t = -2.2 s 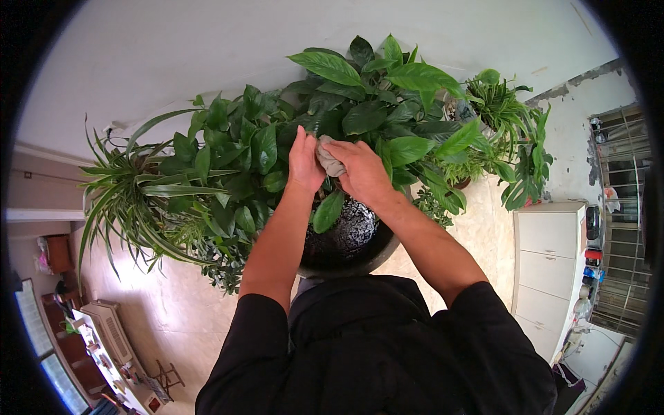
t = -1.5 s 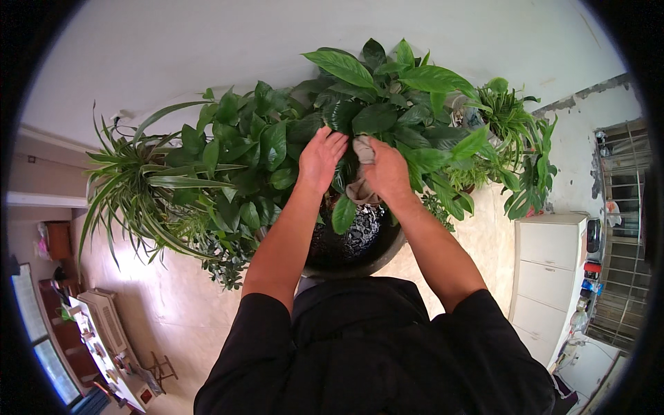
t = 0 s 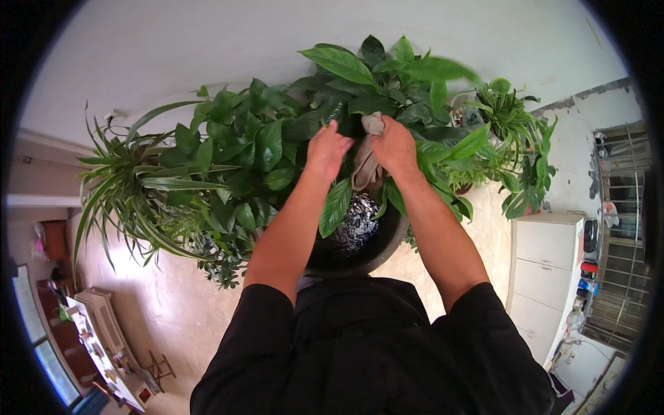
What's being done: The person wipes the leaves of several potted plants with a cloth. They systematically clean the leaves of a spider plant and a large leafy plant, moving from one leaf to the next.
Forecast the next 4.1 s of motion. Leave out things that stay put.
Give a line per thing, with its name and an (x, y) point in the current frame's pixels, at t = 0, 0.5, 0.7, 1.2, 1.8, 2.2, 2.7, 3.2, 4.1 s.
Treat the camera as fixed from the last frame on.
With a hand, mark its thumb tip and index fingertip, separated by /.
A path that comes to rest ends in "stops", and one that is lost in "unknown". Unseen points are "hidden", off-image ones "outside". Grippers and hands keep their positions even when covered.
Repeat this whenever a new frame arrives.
gray-beige cloth: (367, 154) (348, 184) (345, 180) (353, 157) (359, 146) (353, 144) (352, 140) (335, 138) (331, 147)
left hand: (332, 121)/(338, 125) (310, 140)/(311, 136) (309, 122)/(308, 117) (306, 100)/(307, 102) (305, 116)/(309, 110) (319, 115)/(330, 107) (319, 122)/(330, 111) (310, 129)/(326, 120) (298, 134)/(317, 121)
right hand: (377, 136)/(378, 121) (350, 174)/(344, 159) (346, 167)/(340, 151) (354, 138)/(352, 129) (367, 127)/(371, 122) (358, 123)/(362, 117) (357, 121)/(363, 110) (333, 124)/(331, 111) (333, 131)/(329, 115)

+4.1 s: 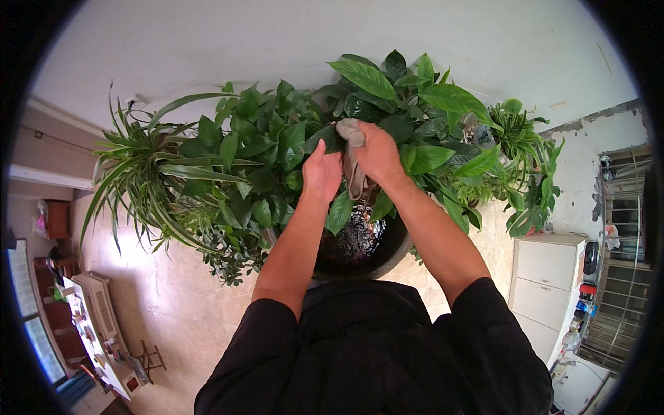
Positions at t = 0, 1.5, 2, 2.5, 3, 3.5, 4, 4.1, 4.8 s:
gray-beige cloth: (353, 154) (343, 151) (321, 182) (392, 224) (418, 249) (427, 252) (434, 255) (434, 255) (491, 282)
left hand: (321, 138)/(340, 128) (300, 144)/(326, 131) (284, 150)/(318, 135) (279, 160)/(303, 148) (323, 200)/(334, 195) (350, 167)/(347, 154) (337, 181)/(342, 175) (323, 196)/(326, 189) (375, 237)/(379, 232)
right hand: (356, 138)/(352, 123) (348, 143)/(346, 129) (331, 191)/(318, 168) (403, 229)/(392, 200) (423, 251)/(420, 229) (433, 254)/(429, 230) (440, 251)/(439, 234) (442, 248)/(441, 233) (509, 274)/(505, 260)

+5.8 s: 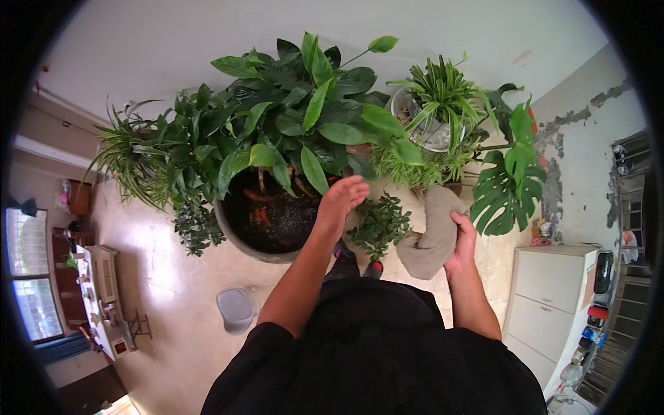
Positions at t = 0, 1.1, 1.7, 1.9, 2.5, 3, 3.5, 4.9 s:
gray-beige cloth: (435, 234) (426, 164) (333, 146) (360, 160) (367, 171) (427, 189) (477, 163) (356, 136)
left hand: (352, 189)/(357, 179) (321, 133)/(328, 124) (300, 143)/(321, 125) (301, 142)/(328, 126) (309, 139)/(330, 125) (362, 129)/(352, 117) (318, 124)/(324, 119) (307, 125)/(316, 111)
right hand: (455, 213)/(444, 198) (429, 143)/(420, 133) (331, 135)/(321, 126) (358, 150)/(345, 141) (368, 164)/(357, 152) (431, 183)/(418, 161) (486, 156)/(482, 138) (326, 117)/(313, 113)

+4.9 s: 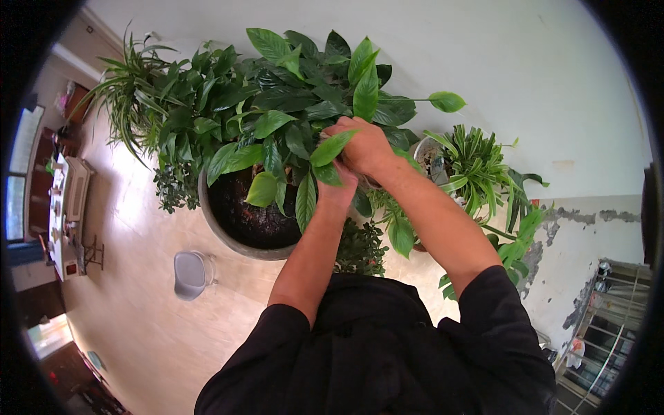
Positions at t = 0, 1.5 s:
gray-beige cloth: (369, 182) (366, 167)
left hand: (322, 144)/(337, 132) (304, 147)/(329, 139)
right hand: (346, 148)/(334, 138) (365, 153)/(358, 145)

